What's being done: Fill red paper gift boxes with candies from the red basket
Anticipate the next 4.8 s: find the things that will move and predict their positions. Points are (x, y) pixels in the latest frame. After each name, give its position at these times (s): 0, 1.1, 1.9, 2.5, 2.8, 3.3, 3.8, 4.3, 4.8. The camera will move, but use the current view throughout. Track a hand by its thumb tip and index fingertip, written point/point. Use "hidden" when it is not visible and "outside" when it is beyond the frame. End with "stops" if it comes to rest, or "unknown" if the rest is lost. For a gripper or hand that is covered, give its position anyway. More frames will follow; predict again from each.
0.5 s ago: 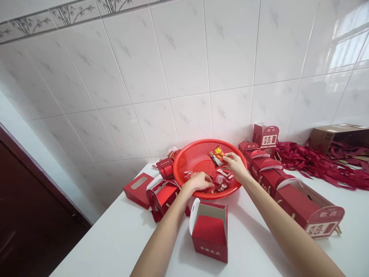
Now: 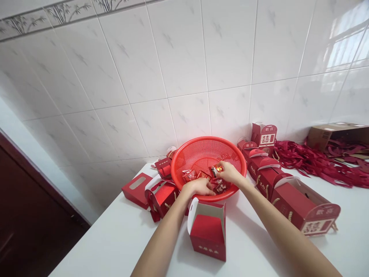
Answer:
bunch of wrapped candies: (217, 170) hidden (213, 176) (214, 180) (214, 182) (215, 183) (218, 183) stops
left hand: (213, 196)/(212, 198) (207, 179)/(209, 183) (199, 180)/(201, 170) (202, 178)/(199, 170) (197, 172)/(191, 166) (203, 180)/(202, 167) (197, 182)/(196, 164) (200, 179)/(203, 175) (212, 194)/(218, 179)

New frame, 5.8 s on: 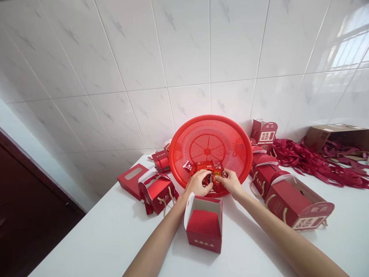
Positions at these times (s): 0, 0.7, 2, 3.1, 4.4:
red plastic basket: (210, 156) (206, 156) (197, 160) stops
small red paper gift box: (204, 225) (204, 225) (204, 225) (215, 214) (218, 215)
bunch of wrapped candies: (216, 177) (217, 173) (224, 165) (211, 178) (208, 202)
left hand: (211, 184)/(213, 173) (212, 182)/(210, 167) (204, 181)/(202, 185) (194, 207)/(203, 198) (196, 216)/(215, 191)
right hand: (215, 169)/(214, 169) (219, 163)/(216, 165) (222, 155)/(221, 155) (207, 174)/(209, 181) (211, 209)/(215, 216)

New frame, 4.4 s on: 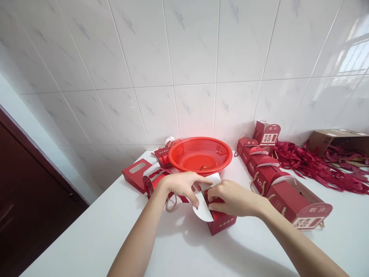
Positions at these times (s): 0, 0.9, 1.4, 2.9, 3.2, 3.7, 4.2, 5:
bunch of wrapped candies: (210, 197) (215, 205) stops
left hand: (198, 209)/(216, 187) (210, 183)/(212, 162) (204, 179)/(201, 167) (211, 176)/(205, 186) (214, 183)/(206, 190) (214, 186)/(207, 182) (213, 183)/(208, 174) (211, 183)/(207, 173)
right hand: (212, 204)/(217, 210) (219, 233)/(226, 236) (210, 205)/(217, 208) (211, 169)/(217, 178) (212, 173)/(217, 182) (214, 178)/(213, 180) (212, 175)/(211, 176) (224, 167)/(224, 166)

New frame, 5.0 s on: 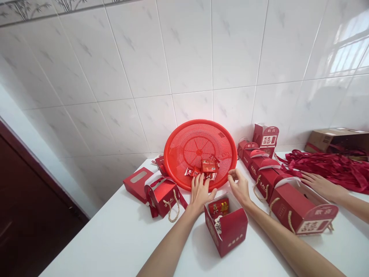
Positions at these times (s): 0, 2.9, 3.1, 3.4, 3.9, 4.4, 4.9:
red plastic basket: (201, 155) (200, 148) stops
dark red candy packet: hidden hidden hidden (230, 160) (234, 158) (225, 165) (227, 169)
left hand: (213, 189)/(209, 179) (202, 183)/(207, 179) (202, 183)/(207, 180) (202, 183)/(208, 181) (204, 183)/(209, 181) (220, 168)/(223, 170) (223, 184)/(222, 182)
right hand: (225, 171)/(226, 171) (212, 150)/(212, 148) (215, 155)/(215, 153) (226, 152)/(229, 152) (232, 145)/(232, 144) (224, 155)/(219, 155) (226, 167)/(221, 164)

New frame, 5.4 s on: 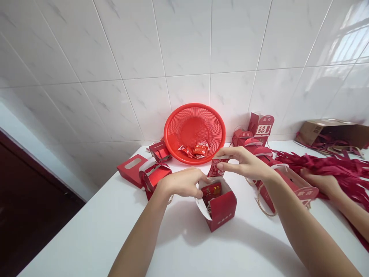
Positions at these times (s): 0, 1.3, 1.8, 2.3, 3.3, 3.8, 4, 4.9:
small red paper gift box: (217, 205) (212, 197) (211, 196) (210, 196) (209, 194) (209, 196) (209, 196) (208, 200)
dark red candy packet: (217, 167) (206, 183) (206, 183) hidden hidden hidden hidden hidden
left hand: (200, 194)/(204, 196) (197, 190)/(205, 184) (204, 199)/(205, 176) (201, 202)/(205, 195) (206, 190)/(202, 179) (207, 193)/(207, 175) (206, 193)/(208, 182) (207, 199)/(204, 189)
right hand: (216, 165)/(213, 165) (224, 185)/(216, 180) (228, 187)/(227, 192) (225, 182)/(225, 186) (221, 184)/(212, 171) (219, 188)/(216, 183) (219, 189)/(214, 185) (216, 195)/(214, 190)

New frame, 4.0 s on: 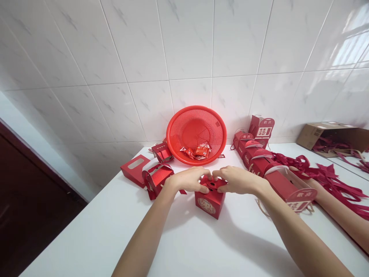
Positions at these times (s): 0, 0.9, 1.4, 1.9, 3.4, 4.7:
left hand: (208, 193)/(210, 183) (208, 198)/(206, 189) (210, 200)/(198, 190) (211, 203)/(203, 188) (210, 196)/(202, 192) (204, 182)/(205, 187)
right hand: (220, 189)/(215, 185) (217, 195)/(215, 190) (214, 210)/(209, 185) (216, 204)/(209, 184) (217, 199)/(211, 194) (222, 194)/(220, 190)

